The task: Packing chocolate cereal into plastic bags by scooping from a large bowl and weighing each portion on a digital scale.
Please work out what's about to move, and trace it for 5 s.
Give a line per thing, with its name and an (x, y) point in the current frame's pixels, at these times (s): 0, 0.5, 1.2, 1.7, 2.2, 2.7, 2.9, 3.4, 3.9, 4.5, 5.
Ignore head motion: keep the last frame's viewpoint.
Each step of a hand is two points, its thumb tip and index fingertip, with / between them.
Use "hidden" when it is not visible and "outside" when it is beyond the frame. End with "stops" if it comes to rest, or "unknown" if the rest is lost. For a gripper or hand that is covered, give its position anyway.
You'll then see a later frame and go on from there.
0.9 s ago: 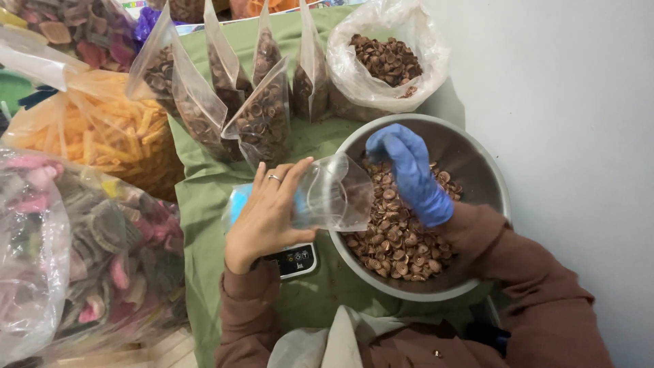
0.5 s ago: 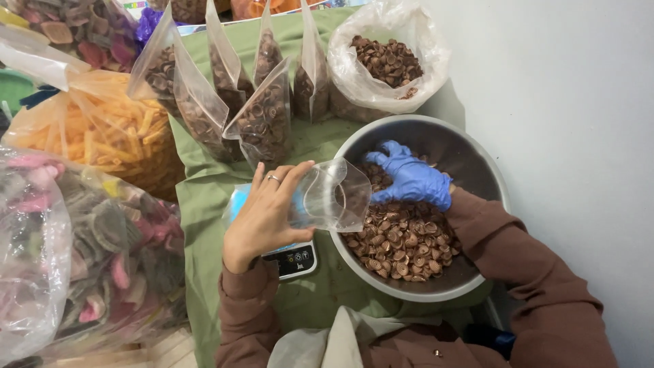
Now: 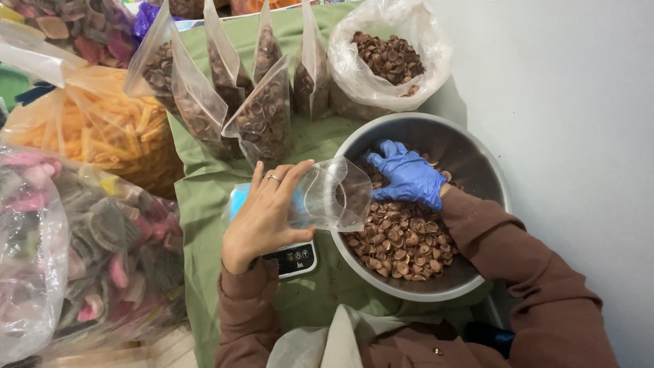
handful of chocolate cereal: hidden hidden hidden hidden (391, 179) (390, 173) (388, 171) (393, 165) (393, 162) (384, 167) (381, 180)
right hand: (369, 198)/(368, 157) (369, 203)/(376, 158) (370, 203)/(373, 163) (371, 201)/(373, 165) (375, 192)/(372, 169) (378, 188)/(370, 173) (376, 194)/(369, 181) (368, 176)/(371, 164) (369, 163)/(375, 151) (360, 167)/(375, 154) (349, 177)/(361, 162)

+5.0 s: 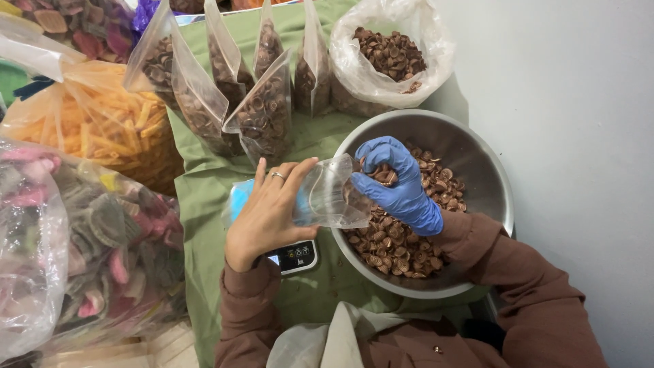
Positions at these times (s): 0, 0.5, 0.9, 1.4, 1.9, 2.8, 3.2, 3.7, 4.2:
handful of chocolate cereal: (383, 175) (386, 179) (388, 182) (388, 183) (386, 186) (372, 189) (354, 188) hidden hidden
left hand: (315, 234)/(315, 163) (315, 234)/(317, 160) (317, 235)/(319, 158) (320, 237)/(322, 161) (318, 239)/(322, 160) (330, 237)/(328, 145) (327, 236)/(331, 149) (323, 232)/(328, 147) (319, 223)/(320, 141)
right hand: (350, 172)/(362, 157) (352, 172)/(360, 171) (356, 170)/(362, 173) (364, 163)/(365, 171) (363, 170)/(363, 173) (368, 184)/(355, 196) (365, 198)/(337, 188) (362, 222)/(321, 191) (400, 246)/(372, 217)

